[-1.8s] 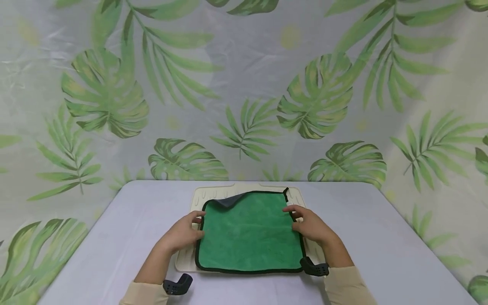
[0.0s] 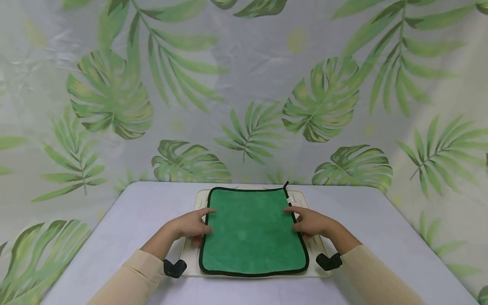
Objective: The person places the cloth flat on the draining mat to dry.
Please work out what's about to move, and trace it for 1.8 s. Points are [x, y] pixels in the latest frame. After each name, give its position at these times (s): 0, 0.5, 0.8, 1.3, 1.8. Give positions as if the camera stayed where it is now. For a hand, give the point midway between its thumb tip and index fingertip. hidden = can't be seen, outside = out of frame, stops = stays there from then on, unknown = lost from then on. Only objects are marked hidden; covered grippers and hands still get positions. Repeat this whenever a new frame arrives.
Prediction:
left hand: [220, 221] [218, 249] [212, 251] [222, 218] [226, 205]
right hand: [289, 218] [294, 244] [299, 252] [285, 213] [283, 205]

